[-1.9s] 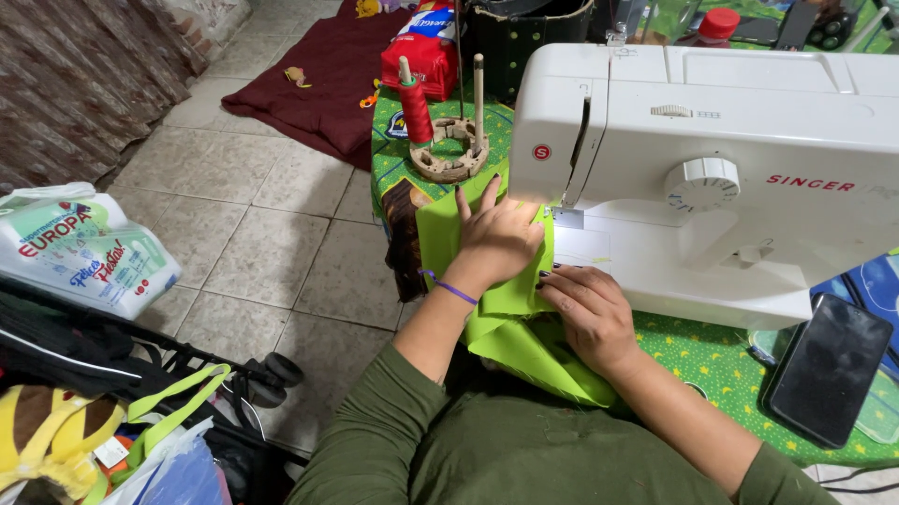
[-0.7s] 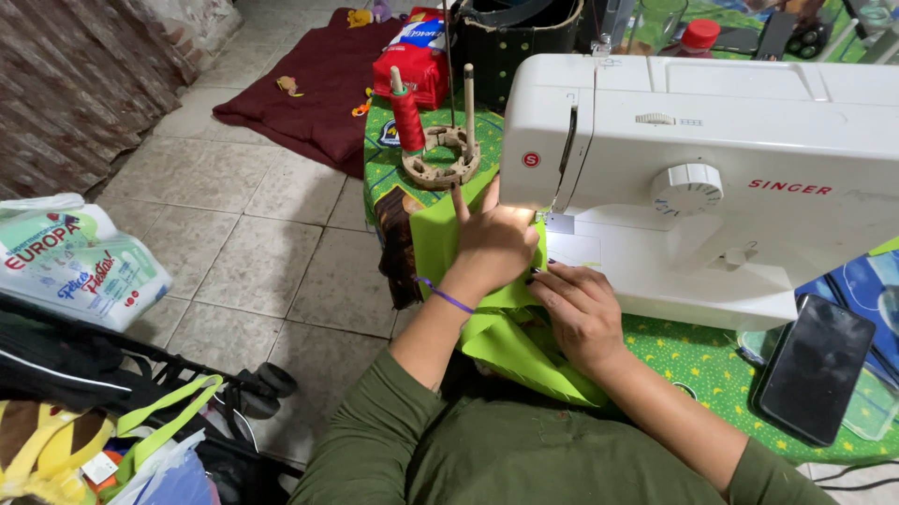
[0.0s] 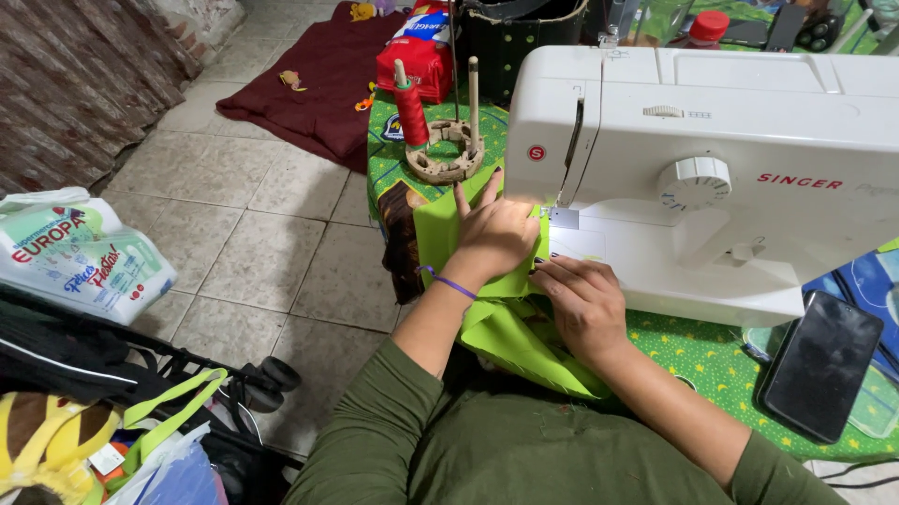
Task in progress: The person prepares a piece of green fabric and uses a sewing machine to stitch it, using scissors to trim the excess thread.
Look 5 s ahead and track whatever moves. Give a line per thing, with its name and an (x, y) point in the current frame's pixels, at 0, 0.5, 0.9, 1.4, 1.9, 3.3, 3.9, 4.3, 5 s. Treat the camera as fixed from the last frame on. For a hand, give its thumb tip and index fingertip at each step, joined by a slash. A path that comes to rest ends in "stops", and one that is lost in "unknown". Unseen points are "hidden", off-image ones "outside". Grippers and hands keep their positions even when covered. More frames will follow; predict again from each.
lime green fabric: (501, 296) (500, 297) (498, 298) (496, 301) (493, 299) (486, 298) stops
left hand: (529, 216)/(537, 193) (529, 215)/(534, 195) (529, 214)/(534, 198) (532, 222)/(542, 205) (530, 218)/(538, 198) (531, 210)/(536, 199) (537, 217)/(543, 201) (526, 215)/(536, 203) (527, 216)/(533, 211)
right hand: (542, 279)/(533, 279) (544, 276)/(532, 277) (549, 270)/(533, 273) (551, 273)/(535, 272) (549, 268)/(536, 267) (542, 263)/(532, 260) (528, 269)/(535, 258) stops

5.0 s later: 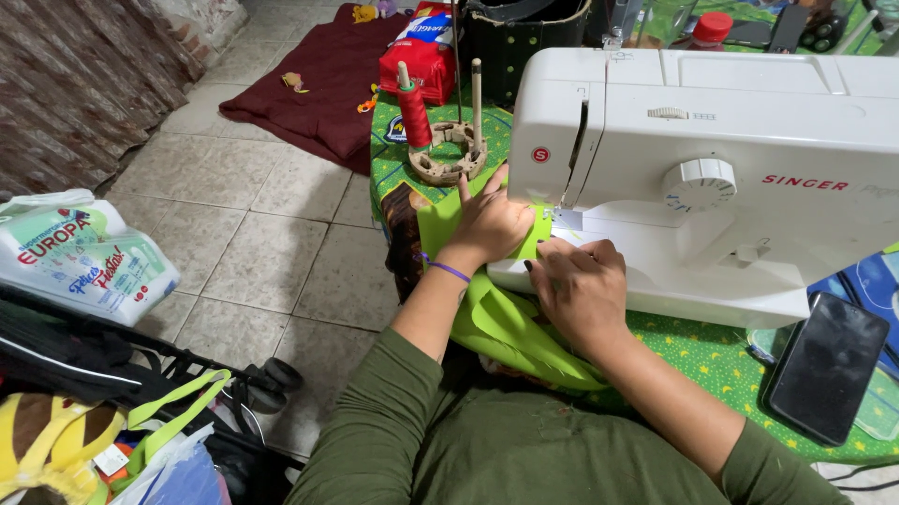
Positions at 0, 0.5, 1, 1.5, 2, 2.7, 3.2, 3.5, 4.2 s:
left hand: (529, 211)/(535, 207) (529, 209)/(535, 197) (529, 201)/(537, 181) (536, 209)/(545, 187) (536, 216)/(546, 194) (535, 213)/(540, 201) (537, 215)/(539, 206) (535, 214)/(540, 202) (537, 207)/(537, 179)

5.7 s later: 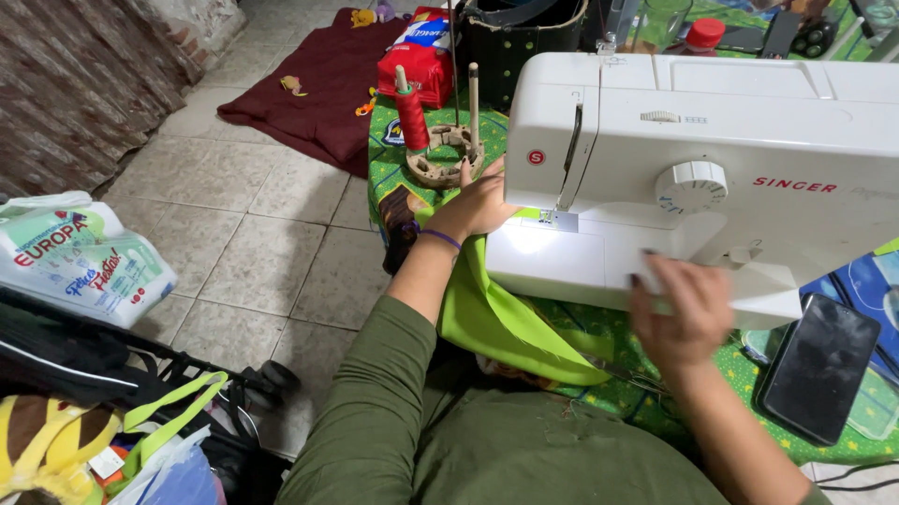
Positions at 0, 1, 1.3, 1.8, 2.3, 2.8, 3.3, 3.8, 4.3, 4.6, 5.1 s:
lime green fabric: (472, 290) (465, 297) (464, 291) (462, 288) (480, 286) (480, 274) (491, 282) (491, 284) stops
left hand: (534, 199)/(541, 178) (518, 199)/(528, 183) (518, 195)/(527, 179) (515, 198)/(512, 174) (521, 245)/(483, 209) (536, 314)/(533, 291) (541, 238)/(534, 219) (543, 250)/(539, 223) (539, 250)/(538, 224) (545, 252)/(535, 230) (530, 220)/(525, 229)
right hand: (635, 278)/(644, 260) (712, 284)/(730, 265) (651, 291)/(663, 280) (569, 216)/(568, 219) (589, 207)/(588, 197) (593, 216)/(586, 214) (601, 193)/(592, 194) (605, 194)/(591, 197) (588, 197)/(587, 213) stops

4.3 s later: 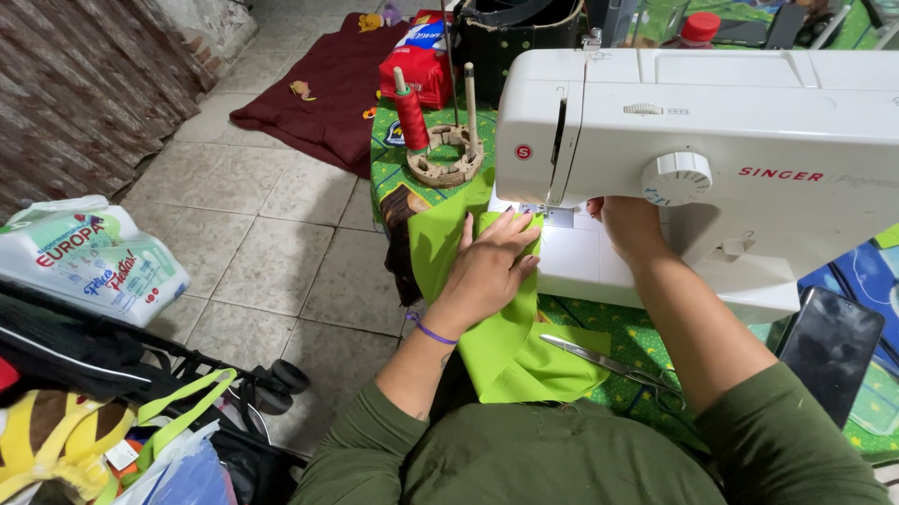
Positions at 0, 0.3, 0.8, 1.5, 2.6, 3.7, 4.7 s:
left hand: (541, 256)/(540, 229) (547, 257)/(538, 235) (532, 225)/(527, 233) (540, 219)/(537, 219) (534, 217)/(538, 216) (544, 240)/(533, 231) (539, 243)/(543, 224)
right hand: (593, 200)/(592, 216) (594, 198)/(587, 221) (595, 201)/(587, 222) (598, 201)/(587, 221) (601, 201)/(590, 223) (596, 200)/(591, 223) (535, 287)/(541, 291)

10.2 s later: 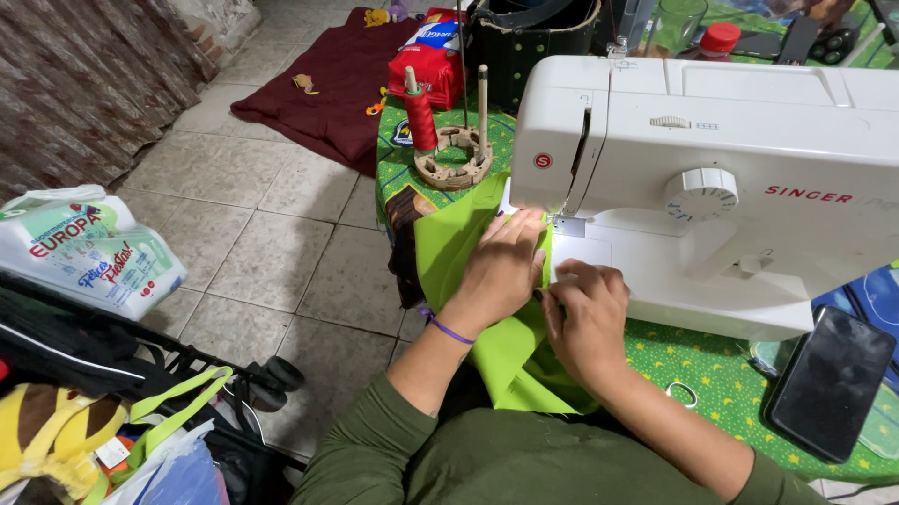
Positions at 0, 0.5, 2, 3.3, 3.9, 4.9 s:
left hand: (545, 252)/(542, 229) (532, 254)/(542, 230) (527, 260)/(541, 229) (547, 253)/(549, 238) stops
right hand: (540, 290)/(554, 296) (534, 275)/(540, 292) (535, 268)/(543, 285) (554, 264)/(554, 282) stops

